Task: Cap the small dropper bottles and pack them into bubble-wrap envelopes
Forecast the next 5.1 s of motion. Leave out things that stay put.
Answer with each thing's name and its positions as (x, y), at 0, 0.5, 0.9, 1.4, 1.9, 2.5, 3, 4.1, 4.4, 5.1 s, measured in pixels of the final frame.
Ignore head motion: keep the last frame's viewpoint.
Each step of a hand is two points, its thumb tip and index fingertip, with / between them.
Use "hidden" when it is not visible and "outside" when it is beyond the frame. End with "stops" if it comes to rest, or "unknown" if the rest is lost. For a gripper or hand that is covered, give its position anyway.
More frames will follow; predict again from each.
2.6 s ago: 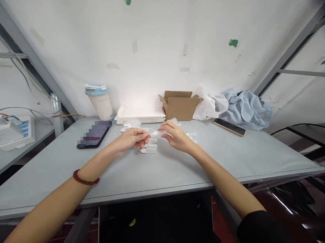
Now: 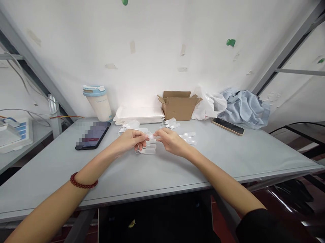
small clear dropper bottle: (154, 137) (149, 131) (142, 131) (146, 134) (146, 134) (146, 134) (146, 134) (146, 134) (146, 134) hidden
small clear dropper bottle: (190, 134) (190, 134) (190, 134) (189, 134) (179, 135) (163, 138) (161, 141) (159, 144) (159, 146) (144, 129)
left hand: (151, 136)/(147, 144) (143, 129)/(139, 135) (136, 131)/(132, 138) (135, 128)/(129, 138) (140, 130)/(133, 139) (152, 142)/(150, 147) (153, 141)/(149, 146) (155, 145)/(150, 151) (155, 147)/(151, 153) (140, 130)/(138, 136)
right hand: (161, 139)/(154, 138) (159, 138)/(153, 132) (187, 130)/(184, 132) (190, 135)/(186, 135) unknown

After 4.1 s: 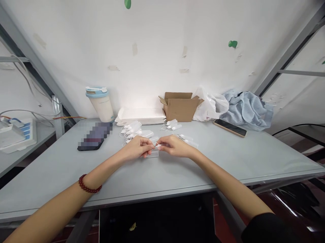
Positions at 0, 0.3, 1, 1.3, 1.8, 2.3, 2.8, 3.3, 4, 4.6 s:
small clear dropper bottle: (160, 146) (160, 147) (146, 130) stops
small clear dropper bottle: (187, 138) (187, 138) (187, 138) (187, 138) (185, 137) (176, 136) (167, 140) (165, 141) stops
left hand: (157, 147)/(152, 152) (157, 149)/(152, 154) (142, 131)/(140, 137) (134, 131)/(133, 136) (137, 132)/(136, 139) (145, 137)/(142, 144) (152, 141)/(150, 145) (153, 143)/(152, 148) (153, 144)/(152, 151) (153, 145)/(150, 152)
right hand: (159, 148)/(157, 149) (159, 149)/(157, 151) (161, 141)/(160, 134) (179, 135)/(177, 132) (183, 139)/(183, 138) (174, 135)/(174, 137) (164, 141)/(162, 141) (162, 142)/(159, 141) (160, 144)/(157, 143) (160, 144)/(156, 144)

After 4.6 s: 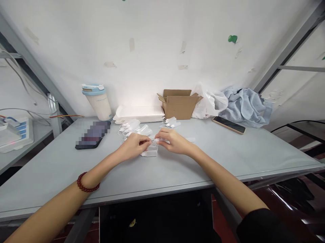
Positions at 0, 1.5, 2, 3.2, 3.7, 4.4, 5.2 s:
small clear dropper bottle: (161, 140) (160, 138) (159, 140) (154, 132) (146, 132) hidden hidden
small clear dropper bottle: (191, 139) (191, 139) (191, 139) hidden (187, 140) (166, 140) (163, 138)
left hand: (151, 143)/(149, 150) (153, 139)/(151, 147) (154, 141)/(152, 147) (147, 133)/(144, 140) (140, 131)/(135, 140) (152, 139)/(153, 138) (151, 137)/(151, 142)
right hand: (158, 142)/(155, 141) (157, 141)/(155, 139) (157, 141)/(155, 140) (164, 136)/(163, 131) (189, 146)/(189, 138) (168, 143)/(165, 146) (166, 141)/(163, 143)

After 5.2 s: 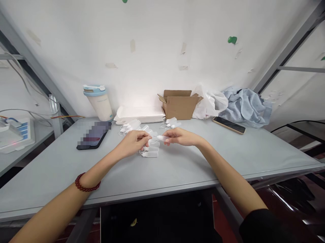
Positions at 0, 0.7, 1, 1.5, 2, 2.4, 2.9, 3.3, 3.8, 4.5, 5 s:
small clear dropper bottle: (164, 138) (164, 138) (162, 139) (162, 139) (162, 140) (160, 140) (159, 135) (159, 135) (159, 135) (150, 124) (144, 128)
left hand: (152, 138)/(152, 142) (150, 139)/(152, 141) (152, 141)/(153, 146) (152, 141)/(153, 147) (152, 142)/(154, 147) (150, 144)/(151, 152) (151, 140)/(153, 141) (150, 138)/(152, 141) (150, 139)/(152, 142) (141, 129)/(141, 132) (133, 130)/(132, 134)
right hand: (166, 141)/(164, 143) (166, 141)/(164, 143) (165, 142)/(163, 144) (165, 142)/(162, 145) (163, 141)/(164, 146) (161, 140)/(157, 141) (160, 136)/(157, 138) (160, 136)/(158, 138) (160, 137)/(157, 137) (165, 131)/(164, 128) (177, 128)/(172, 126)

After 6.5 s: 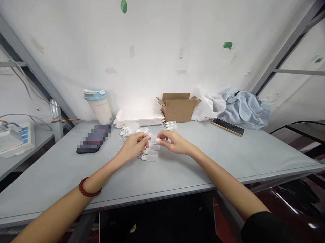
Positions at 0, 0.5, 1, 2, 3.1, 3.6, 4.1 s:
small clear dropper bottle: (162, 140) (162, 140) (162, 141) (160, 142) (157, 136) (156, 138) (155, 139)

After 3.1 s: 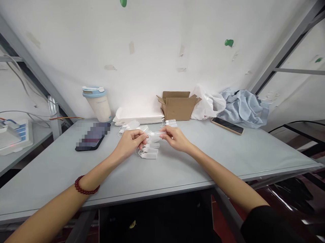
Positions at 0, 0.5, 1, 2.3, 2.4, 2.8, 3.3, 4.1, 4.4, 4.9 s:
small clear dropper bottle: (157, 134) (155, 136) (155, 137) (147, 134) (147, 134) (151, 136) hidden hidden hidden hidden
small clear dropper bottle: hidden hidden hidden (172, 126) (173, 125) (173, 130) (168, 129) (164, 138) (166, 138) (165, 136)
left hand: (149, 135)/(146, 143) (148, 137)/(148, 143) (149, 138)/(147, 144) (144, 136)/(139, 144) (145, 135)/(140, 145) (146, 136)/(141, 146) (149, 136)/(147, 141) (151, 139)/(150, 144) (151, 139)/(150, 144) (150, 138)/(151, 136)
right hand: (161, 135)/(160, 136) (160, 136)/(160, 137) (160, 137)/(160, 137) (175, 130)/(170, 124) (175, 130)/(171, 124) (169, 133)/(169, 129) (164, 129)/(163, 131) (159, 142)/(160, 139) (162, 141)/(165, 141) (161, 138)/(162, 139)

